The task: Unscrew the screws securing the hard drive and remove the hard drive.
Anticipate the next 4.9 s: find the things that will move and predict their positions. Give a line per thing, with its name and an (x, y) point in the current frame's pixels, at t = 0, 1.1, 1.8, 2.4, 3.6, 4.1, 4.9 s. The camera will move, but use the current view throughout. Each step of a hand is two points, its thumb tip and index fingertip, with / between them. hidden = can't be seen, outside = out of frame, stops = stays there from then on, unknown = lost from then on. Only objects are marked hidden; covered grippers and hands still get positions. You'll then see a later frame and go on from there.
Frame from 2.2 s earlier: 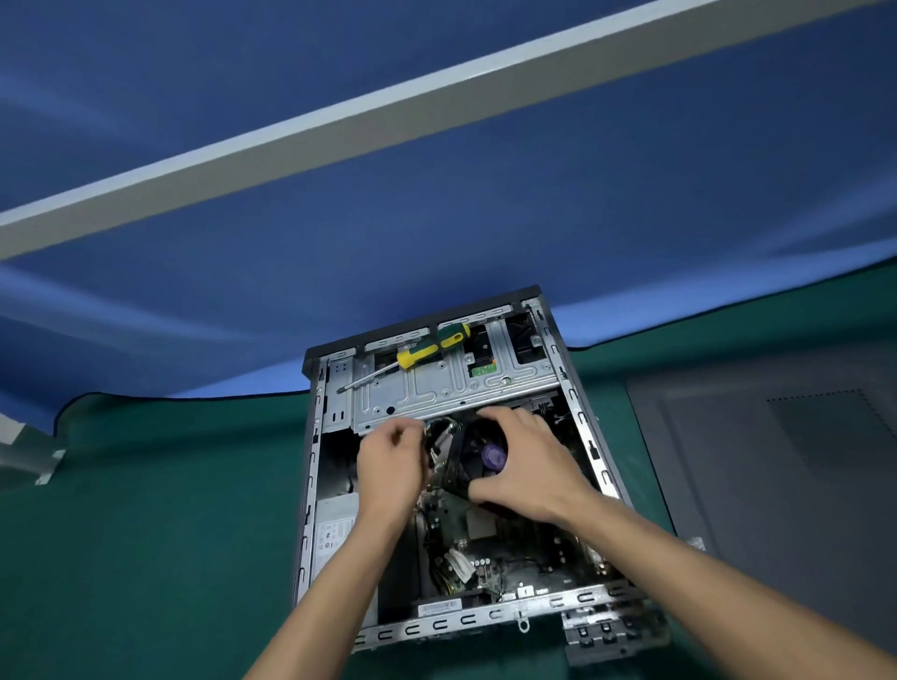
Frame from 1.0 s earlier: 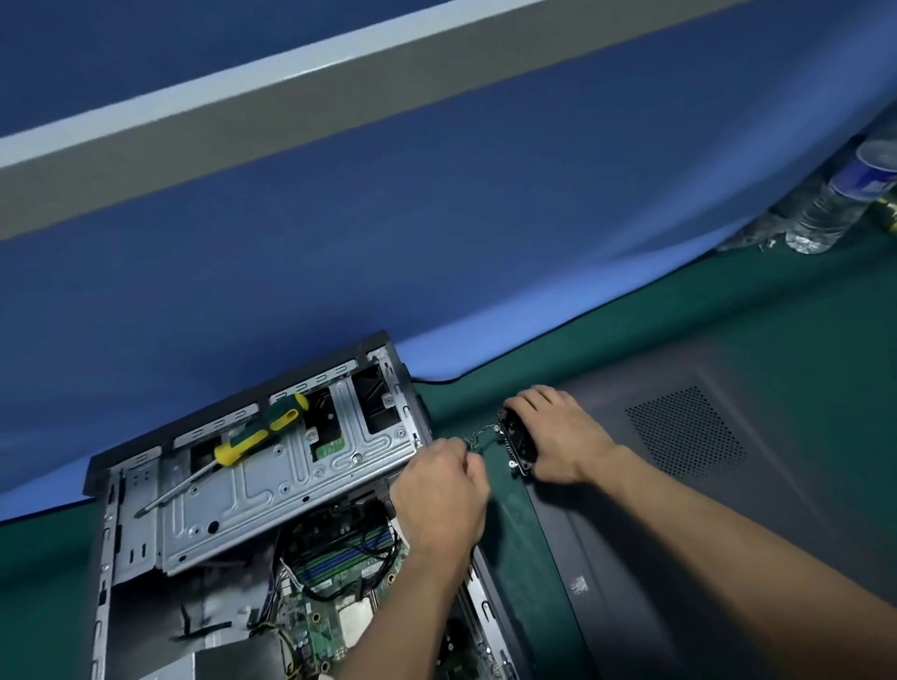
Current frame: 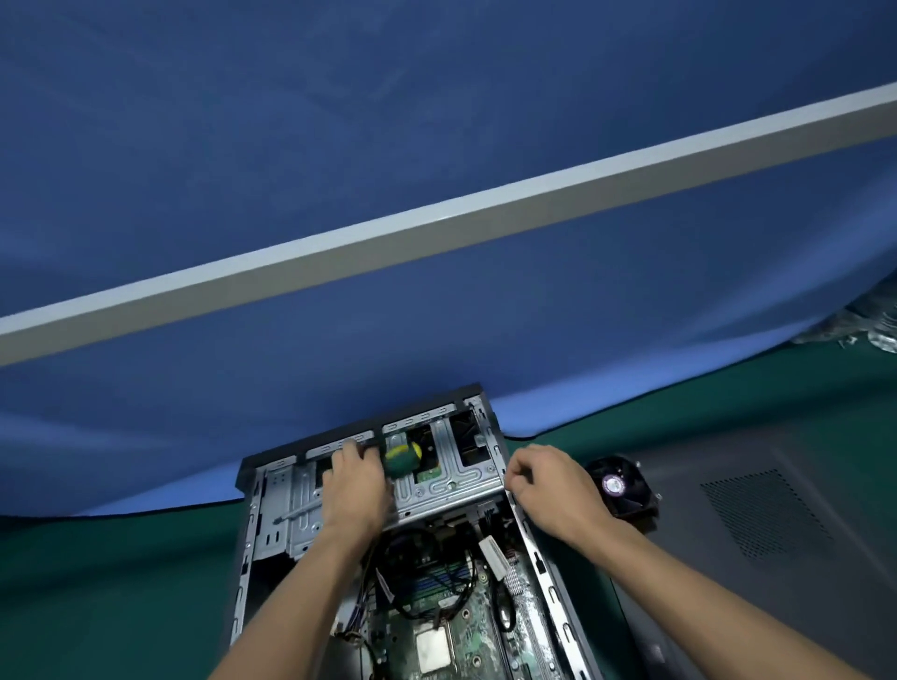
yellow and green screwdriver: (384, 464) (414, 449) (406, 453) (405, 450) (383, 453) stops
small silver screw: (454, 485) (454, 485) (454, 485) (454, 485) (435, 485) stops
left hand: (381, 479)/(372, 456) (405, 525)/(392, 471) (406, 537)/(402, 474) (387, 550)/(408, 473) (393, 547)/(412, 476) stops
right hand: (520, 474)/(508, 487) (419, 396)/(446, 404) (403, 396)/(432, 402) (404, 390)/(434, 401) (343, 411)/(373, 401) (347, 410)/(374, 403) (350, 402)/(373, 388)

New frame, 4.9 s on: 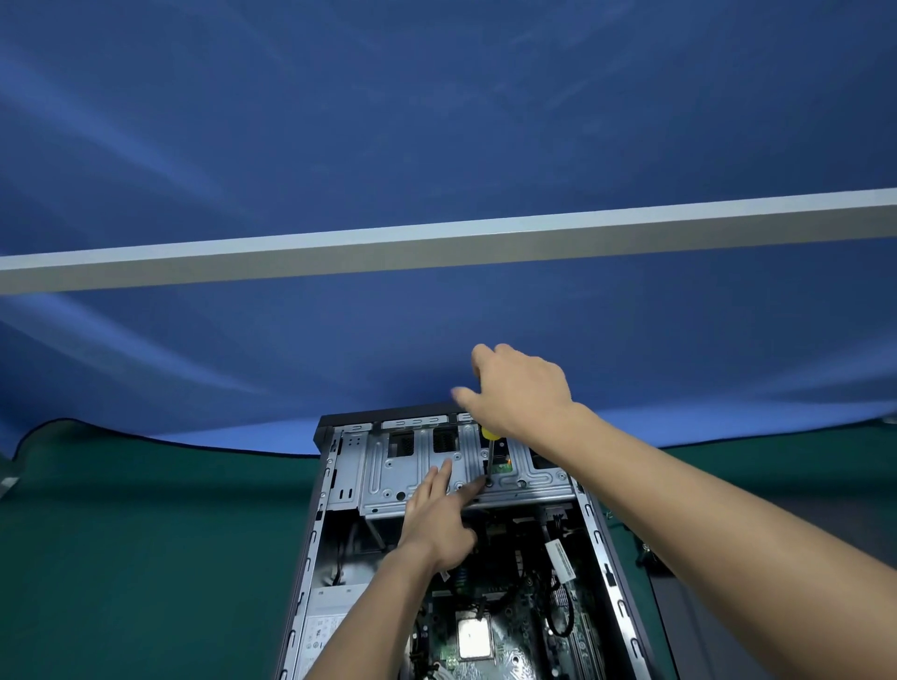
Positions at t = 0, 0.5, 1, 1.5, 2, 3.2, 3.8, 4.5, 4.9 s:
yellow and green screwdriver: (492, 433) (492, 435) (500, 435) (507, 430) (537, 414) (650, 497) (653, 524) (596, 538) (619, 534)
small silver screw: (489, 482) (490, 481) (489, 483) (488, 484) hidden (594, 504) hidden hidden hidden
left hand: (464, 528)/(483, 467) (486, 517)/(485, 468) (493, 494)/(487, 469) (487, 477)/(487, 469) (492, 468)/(491, 468) (617, 495)/(622, 508) (578, 470)/(571, 498) (570, 475)/(560, 501) (563, 476)/(559, 499)
right hand: (464, 380)/(484, 372) (475, 385)/(478, 373) (482, 373)/(495, 375) (495, 371)/(503, 366) (561, 375)/(556, 369) (614, 504)/(629, 511) (624, 524)/(630, 538) (591, 535)/(595, 542) (606, 533)/(613, 547)

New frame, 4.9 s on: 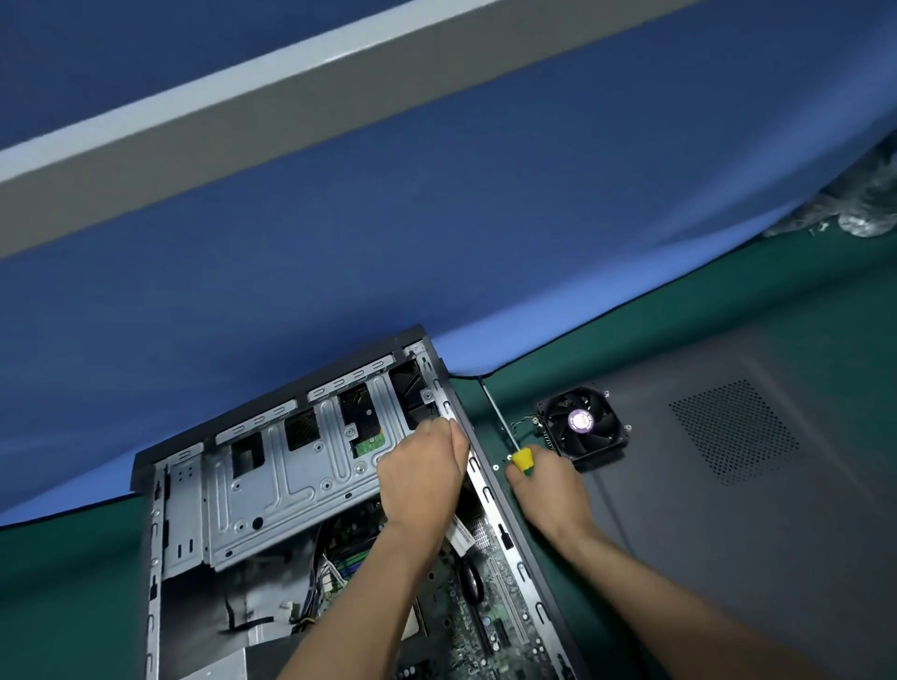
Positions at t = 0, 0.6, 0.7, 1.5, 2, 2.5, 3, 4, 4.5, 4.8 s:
yellow and green screwdriver: (523, 458) (479, 427) (451, 423) (431, 410) (415, 393) (391, 404) (404, 397) stops
left hand: (444, 427)/(444, 457) (415, 425)/(409, 419) (397, 417)/(398, 416) (415, 446)/(425, 416) (421, 450)/(431, 413) stops
right hand: (510, 461)/(519, 476) (487, 444)/(487, 409) (465, 419)/(473, 383) (422, 353)/(435, 359) (382, 319)/(418, 331) (344, 333)/(362, 347) (370, 341)/(399, 345) (377, 325)/(385, 320) (369, 329)/(379, 320) (381, 331)/(374, 317)

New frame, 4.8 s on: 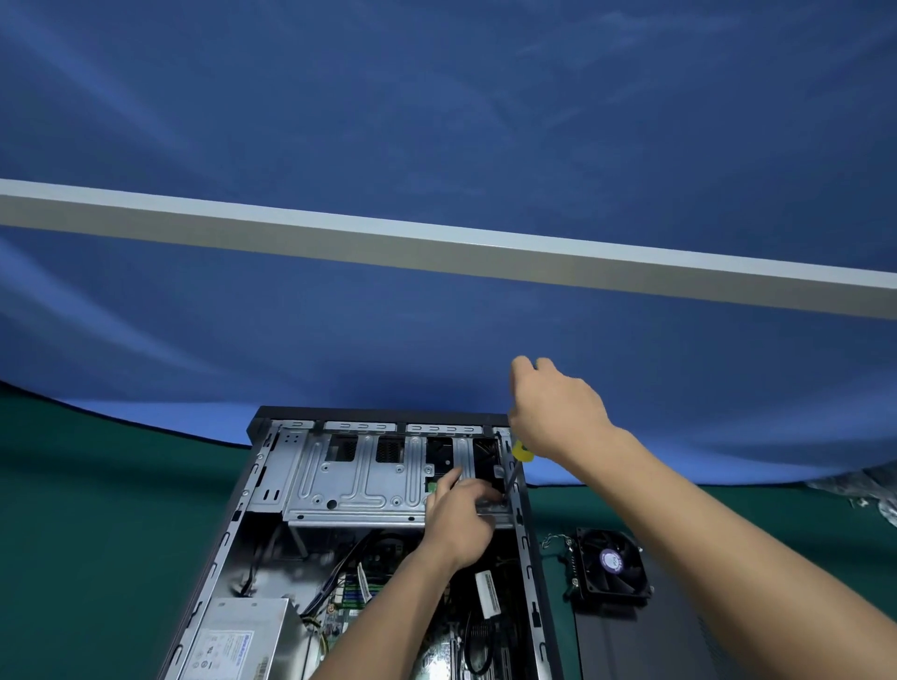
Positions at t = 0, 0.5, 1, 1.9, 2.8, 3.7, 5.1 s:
yellow and green screwdriver: (523, 450) (522, 450) (529, 448) (524, 448) (582, 479) (607, 545) (616, 522)
left hand: (478, 514)/(500, 491) (479, 515)/(501, 491) (484, 510)/(502, 492) (495, 508)/(503, 493) (513, 497)/(507, 489) (509, 495)/(507, 495) (558, 513)/(560, 524)
right hand: (527, 401)/(524, 390) (519, 399)/(521, 396) (532, 398)/(533, 389) (518, 408)/(525, 396) (604, 463)/(611, 449) (622, 575)/(634, 565) (579, 525)/(579, 533)

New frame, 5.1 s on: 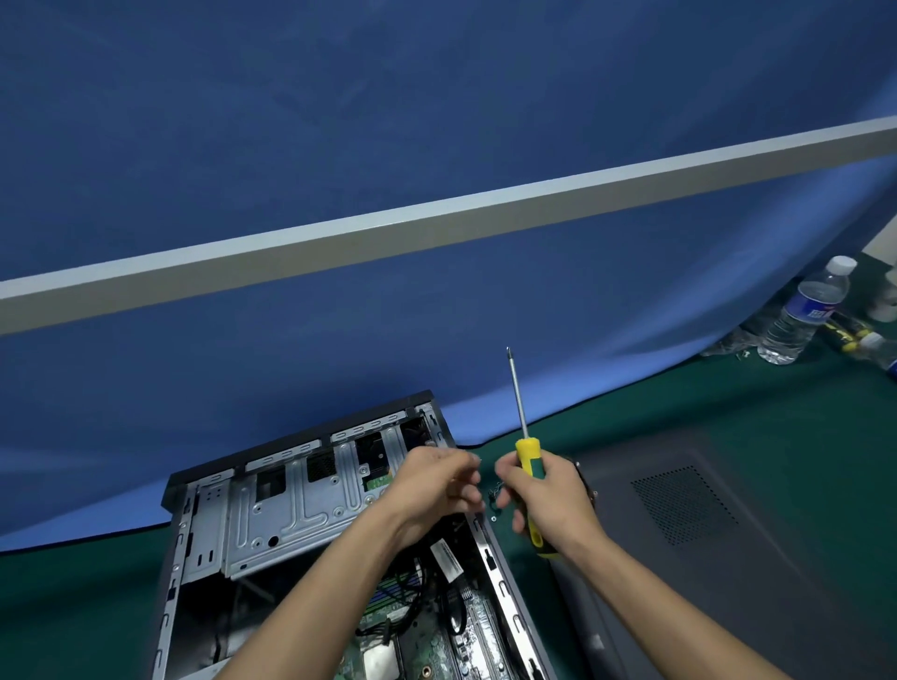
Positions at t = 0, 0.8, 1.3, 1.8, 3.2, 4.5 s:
yellow and green screwdriver: (528, 450) (528, 462) (504, 506) (499, 513) (393, 418) (360, 413)
left hand: (479, 462)/(480, 471) (457, 467)/(464, 471) (411, 475)/(404, 492) (410, 481)/(404, 495) (366, 480)/(348, 457) (364, 481)/(354, 453)
right hand: (499, 466)/(500, 473) (499, 473)/(500, 489) (489, 512)/(495, 531) (486, 521)/(493, 539) (397, 380)/(415, 382) (358, 375)/(368, 373)

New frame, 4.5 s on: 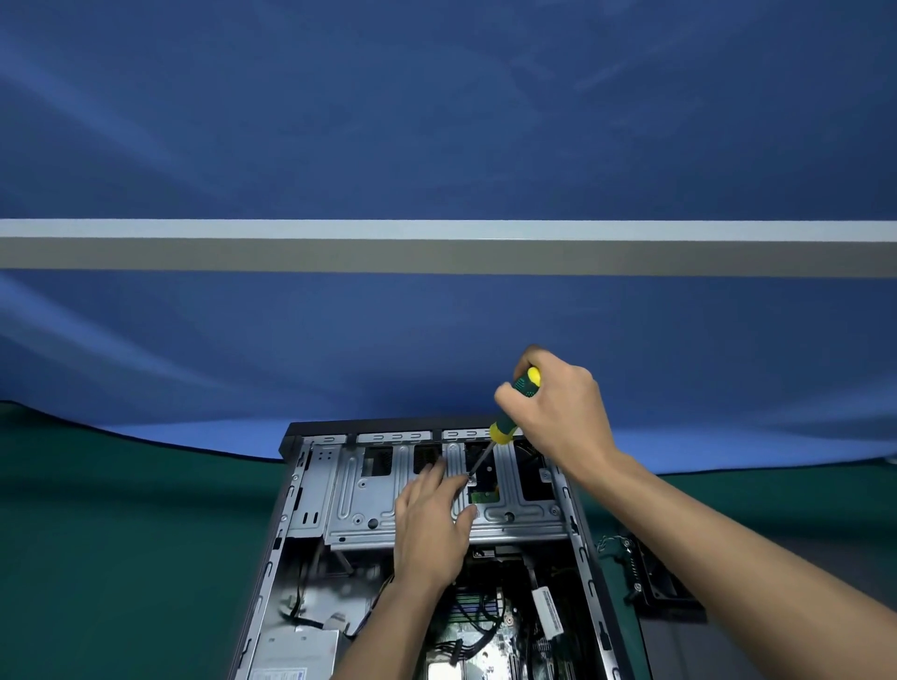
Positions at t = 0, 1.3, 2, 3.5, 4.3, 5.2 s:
yellow and green screwdriver: (502, 430) (476, 427) (474, 434) (473, 435) (480, 432) (516, 421)
left hand: (472, 493)/(465, 459) (474, 495)/(465, 460) (473, 496)/(465, 460) (472, 497)/(464, 461) (474, 496)/(465, 458) (471, 468)/(467, 459)
right hand: (508, 389)/(521, 391) (460, 378)/(477, 380) (457, 404)/(469, 399) (455, 385)/(466, 363) (471, 382)/(483, 374) (538, 374)/(535, 375)

